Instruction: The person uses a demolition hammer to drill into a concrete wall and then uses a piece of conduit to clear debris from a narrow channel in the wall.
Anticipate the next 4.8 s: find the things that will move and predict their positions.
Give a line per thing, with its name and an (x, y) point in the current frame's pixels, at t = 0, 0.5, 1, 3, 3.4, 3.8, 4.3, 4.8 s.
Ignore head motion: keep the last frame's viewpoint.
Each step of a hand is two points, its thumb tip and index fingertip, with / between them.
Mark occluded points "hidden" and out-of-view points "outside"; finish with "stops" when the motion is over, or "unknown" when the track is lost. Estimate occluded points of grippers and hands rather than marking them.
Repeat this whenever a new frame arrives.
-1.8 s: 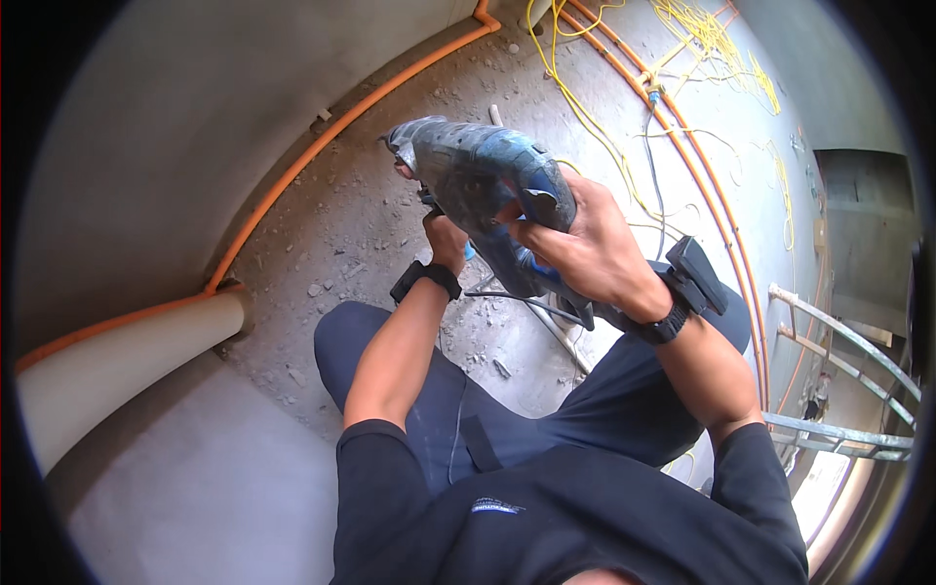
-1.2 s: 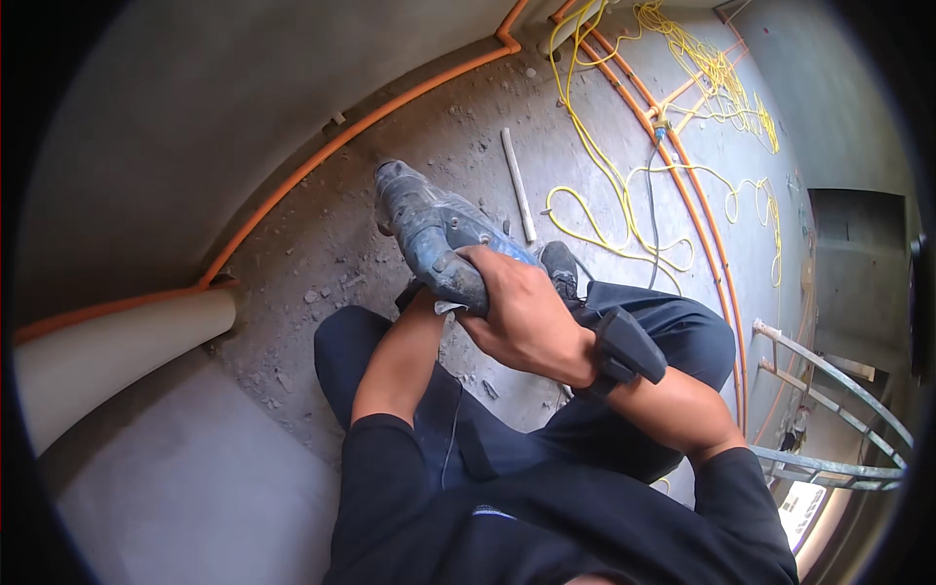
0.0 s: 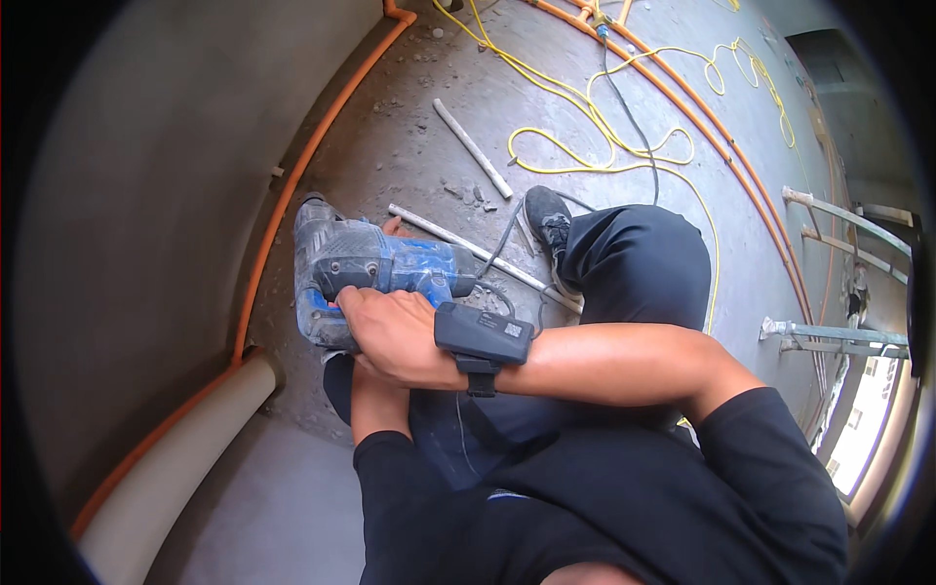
blue and grey demolition hammer: (358, 266) (358, 262) (358, 261) (402, 232) (406, 229) (411, 225) (417, 217) (418, 216)
right hand: (362, 345)/(357, 309) (366, 337)/(357, 305) (369, 332)/(359, 301) (454, 269)/(448, 248) (446, 264)/(449, 240) (448, 254)/(453, 230) (443, 235)/(452, 219) (441, 239)/(446, 226)

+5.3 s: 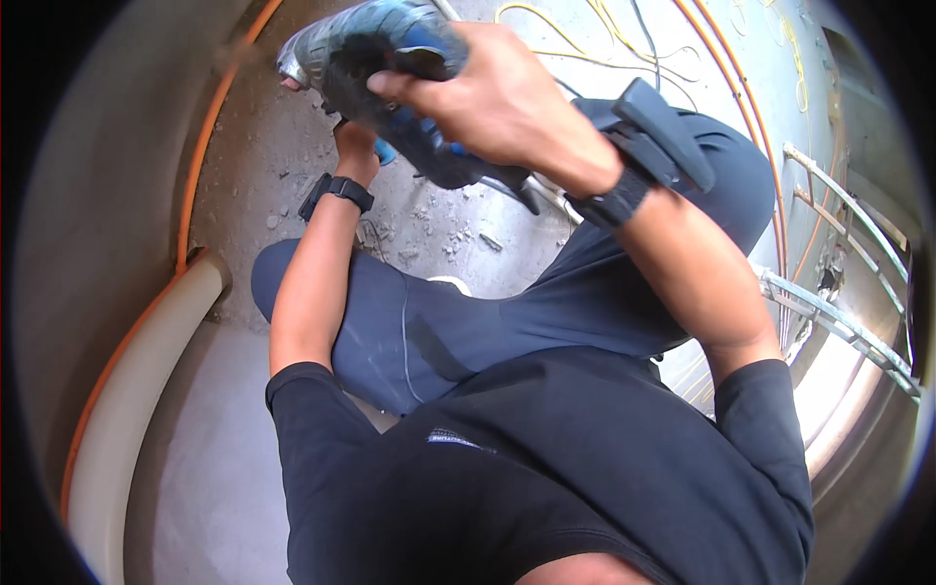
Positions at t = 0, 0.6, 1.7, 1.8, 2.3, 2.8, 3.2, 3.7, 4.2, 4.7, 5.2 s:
blue and grey demolition hammer: (380, 76) (390, 85) (384, 100) (379, 100) (386, 107) (389, 108) (381, 110) (380, 108) (359, 101) (353, 109) (360, 81)
left hand: (361, 96)/(364, 94) (384, 107)/(392, 103) (407, 120)/(418, 111) (407, 120)/(419, 112) (408, 124)/(422, 118) (407, 124)/(421, 119) (411, 133)/(427, 131) (410, 133)/(427, 133) (379, 126)/(399, 120) (370, 125)/(389, 115) (328, 90)/(332, 96)
right hand: (367, 81)/(388, 68) (400, 115)/(418, 85) (412, 139)/(434, 100) (410, 142)/(430, 102) (422, 153)/(440, 116) (429, 151)/(446, 116) (421, 160)/(442, 123) (422, 162)/(441, 127) (395, 143)/(418, 117) (374, 164)/(388, 120) (396, 149)/(412, 118)

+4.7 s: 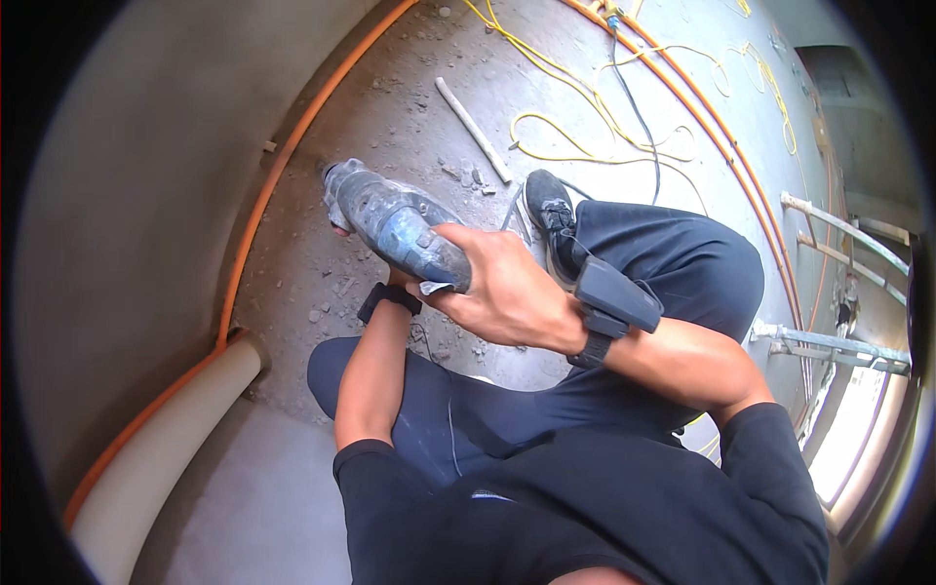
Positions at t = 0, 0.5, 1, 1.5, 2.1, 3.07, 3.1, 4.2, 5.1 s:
blue and grey demolition hammer: (392, 222) (402, 204) (391, 204) (404, 178) (409, 195) (403, 197) (402, 197) (394, 188) (404, 212)
left hand: (403, 231)/(419, 222) (369, 202)/(371, 206) (350, 198)/(355, 195) (349, 179)/(354, 187) (349, 189)/(349, 196) (334, 193)/(340, 195) (335, 193)/(340, 195) (341, 186)/(345, 190) (333, 212)/(326, 222)
right hand: (423, 288)/(431, 249) (444, 283)/(454, 255) (437, 315)/(438, 267) (456, 276)/(468, 251) (474, 275)/(483, 258) (462, 274)/(467, 255) (461, 274)/(466, 255) (449, 265)/(451, 236) (486, 255)/(479, 246)

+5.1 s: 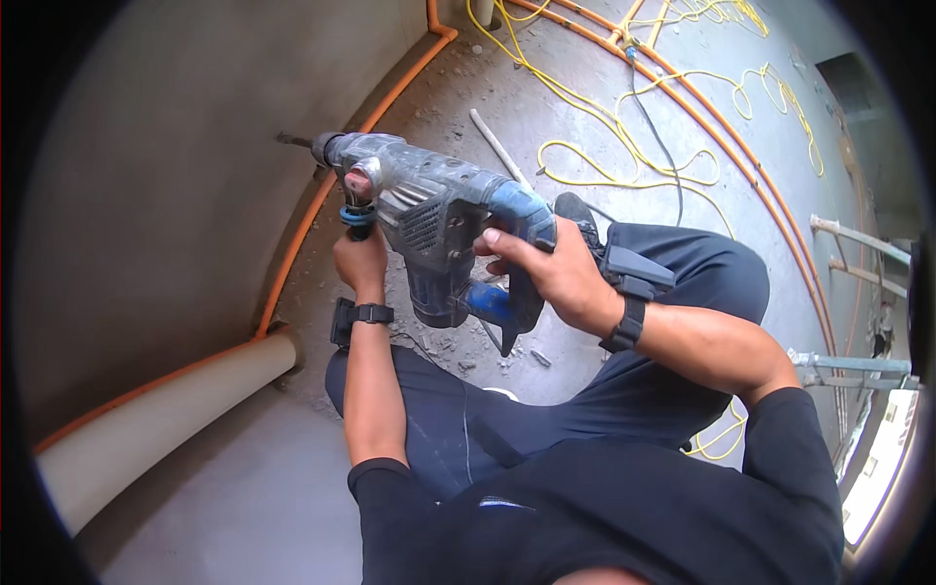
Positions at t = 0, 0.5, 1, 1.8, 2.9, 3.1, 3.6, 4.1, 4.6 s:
blue and grey demolition hammer: (431, 216) (436, 254) (437, 262) (437, 265) (437, 262) (441, 258) (443, 251) stops
left hand: (373, 220)/(367, 229) (358, 249)/(345, 257) (360, 257)/(345, 261) (358, 261)/(341, 267) (360, 259)/(343, 260) (366, 258)/(351, 257) (374, 252)/(355, 251) stops
right hand: (488, 236)/(486, 235) (502, 256)/(492, 261) (497, 268)/(491, 270) (495, 268)/(486, 271) (495, 263)/(490, 268) (499, 260)/(495, 263) (504, 250)/(497, 252) (501, 245)/(497, 249) (500, 244)/(493, 245)

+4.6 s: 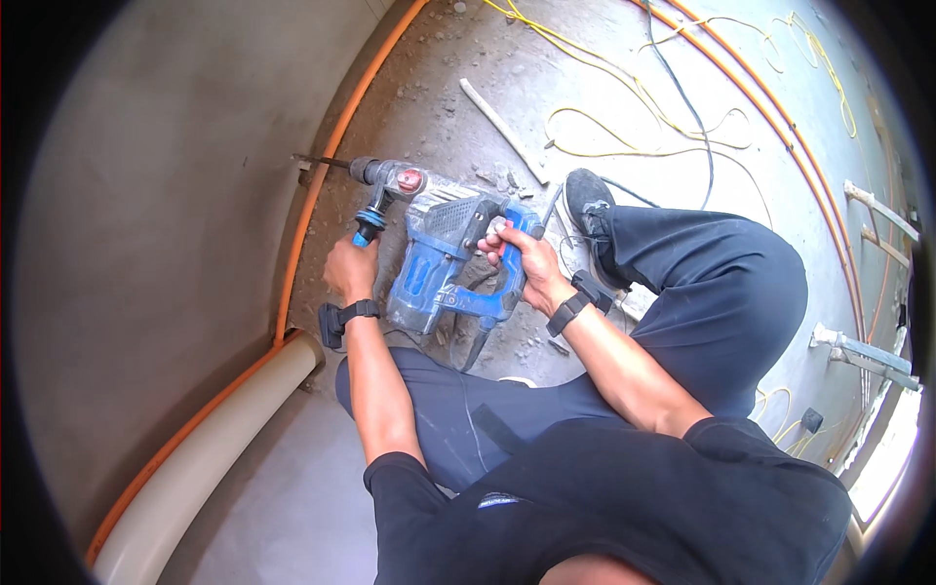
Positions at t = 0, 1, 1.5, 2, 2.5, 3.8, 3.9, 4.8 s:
blue and grey demolition hammer: (440, 234) (438, 230) (437, 231) (433, 236) (460, 230) (452, 243) (452, 243) (444, 247)
left hand: (375, 239)/(357, 241) (371, 237)/(352, 241) (373, 238)/(354, 242) (375, 237)/(356, 243) (389, 234)/(372, 239) (383, 249)/(365, 253) (383, 249)/(365, 253) (373, 250)/(352, 259)
right hand: (500, 226)/(494, 228) (497, 227)/(494, 229) (499, 225)/(493, 225) (495, 232)/(491, 230) (523, 233)/(519, 231) (511, 241)/(504, 243) (511, 241)/(505, 243) (508, 247)/(501, 250)

